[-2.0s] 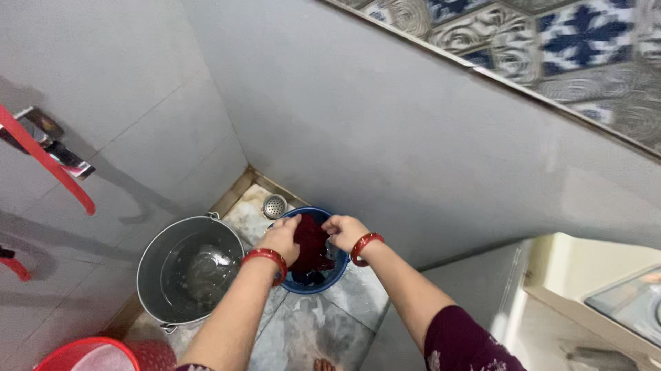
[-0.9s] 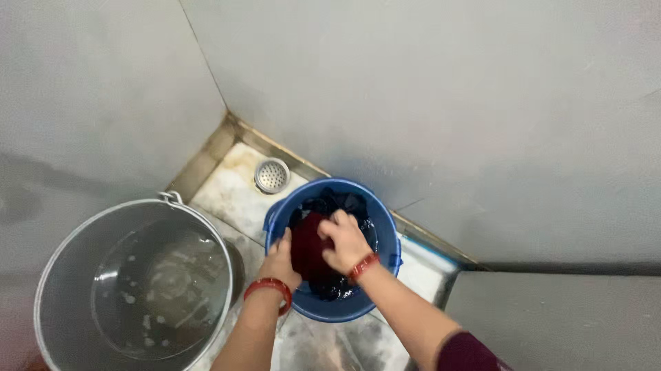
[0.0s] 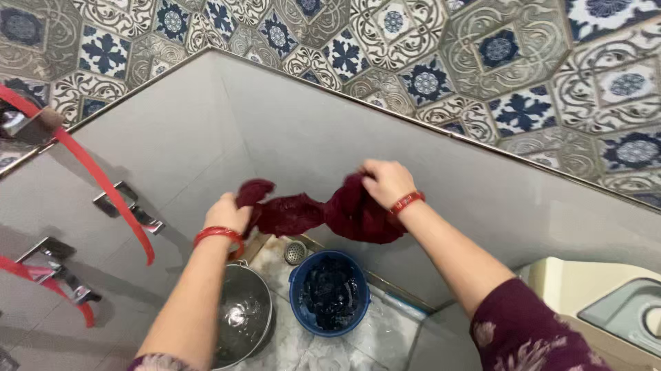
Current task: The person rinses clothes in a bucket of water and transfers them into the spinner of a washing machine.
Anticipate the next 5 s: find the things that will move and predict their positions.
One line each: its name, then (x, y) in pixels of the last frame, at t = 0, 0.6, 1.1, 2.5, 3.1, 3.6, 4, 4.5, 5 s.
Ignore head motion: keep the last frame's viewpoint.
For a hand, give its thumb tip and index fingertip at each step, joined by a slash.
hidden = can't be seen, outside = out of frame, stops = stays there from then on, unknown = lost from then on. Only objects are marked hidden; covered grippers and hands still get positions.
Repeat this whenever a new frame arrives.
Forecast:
maroon cloth: (325, 211) (312, 206) (306, 224) outside outside outside outside outside outside
left hand: (250, 204)/(237, 198) (262, 183)/(254, 173) (275, 153)/(271, 133) outside outside outside outside outside outside
right hand: (366, 179)/(360, 172) (378, 154)/(374, 144) (320, 217)/(320, 147) outside outside outside outside outside outside

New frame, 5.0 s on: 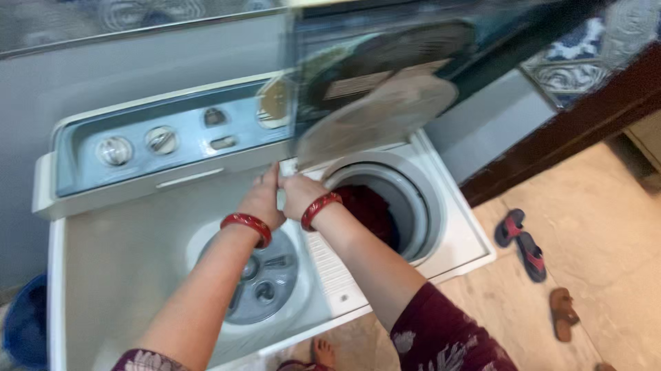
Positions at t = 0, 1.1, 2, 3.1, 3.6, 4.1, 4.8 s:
left hand: (281, 220)/(272, 166) outside (2, 335)/outside (24, 345)/outside outside outside outside
right hand: (287, 208)/(276, 189) outside (51, 306)/(26, 296) (11, 305)/outside outside outside outside

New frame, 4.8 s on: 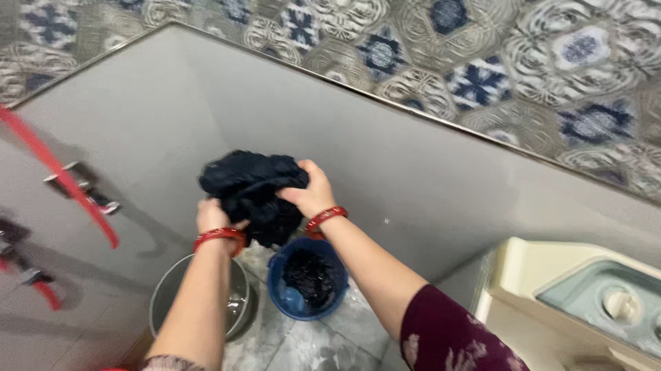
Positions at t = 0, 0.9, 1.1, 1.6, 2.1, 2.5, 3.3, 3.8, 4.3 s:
dark navy garment: (256, 194) (637, 349) outside outside outside outside outside outside outside
left hand: (213, 197)/(217, 193) (570, 288)/(573, 272) outside outside outside outside outside outside outside
right hand: (279, 192)/(289, 169) outside outside outside outside outside outside outside outside

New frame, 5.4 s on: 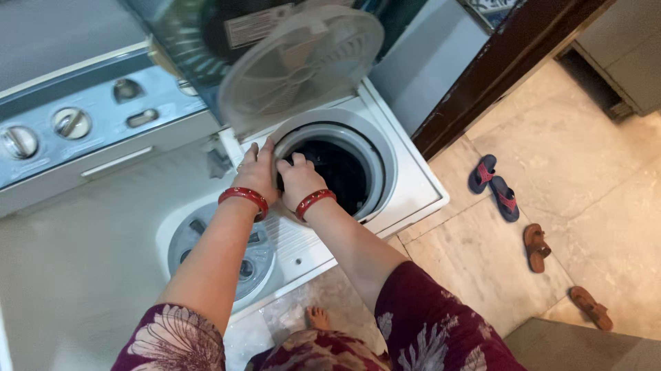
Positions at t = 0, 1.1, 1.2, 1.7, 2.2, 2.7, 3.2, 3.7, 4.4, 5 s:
black trousers: hidden (25, 325) (25, 325) (25, 325) (25, 325) (25, 325) (25, 325) (10, 328) (13, 323) outside
left hand: (276, 194)/(266, 136) outside outside outside outside outside outside outside outside outside
right hand: (286, 193)/(279, 164) outside outside outside outside outside outside (20, 331)/outside (13, 321)/outside outside

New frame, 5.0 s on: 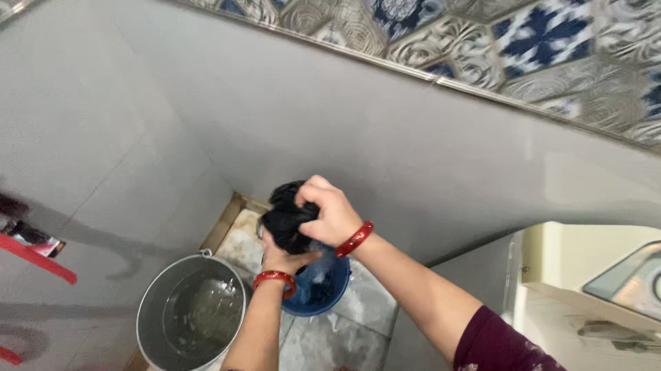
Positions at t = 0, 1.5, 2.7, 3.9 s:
black trousers: (291, 218) (225, 109) (232, 237) (217, 226)
left hand: (319, 253)/(262, 216) (246, 200)/(237, 187) (107, 177)/(118, 129) (139, 167)/(96, 140)
right hand: (303, 226)/(303, 204) (227, 172)/(236, 121) (273, 206)/(276, 153) (207, 102)/(194, 84)

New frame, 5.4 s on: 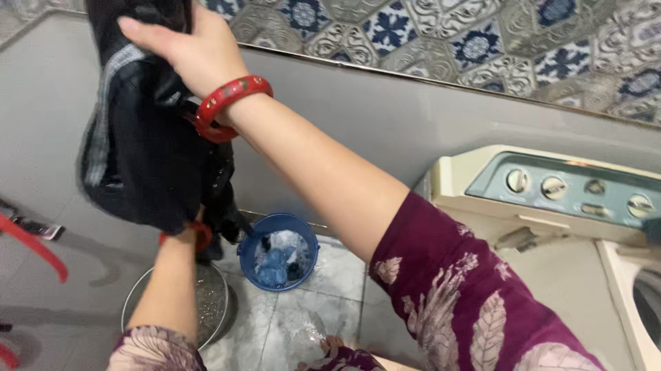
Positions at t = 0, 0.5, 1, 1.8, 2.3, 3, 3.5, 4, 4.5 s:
black trousers: (155, 129) (215, 132) (380, 137) outside outside (601, 302) (617, 305) (566, 293) (609, 312)
left hand: (226, 214)/(181, 194) (186, 115)/(131, 87) (394, 77)/(360, 46) outside outside (583, 283)/(574, 274) (587, 285)/(582, 281) (570, 325)/(566, 287) (587, 317)/(587, 270)
right hand: (140, 32)/(152, 18) (274, 117)/(298, 114) (407, 152)/(388, 161) outside outside (618, 301)/(618, 278) (655, 325)/(632, 312) (579, 340)/(551, 288) (605, 329)/(601, 291)

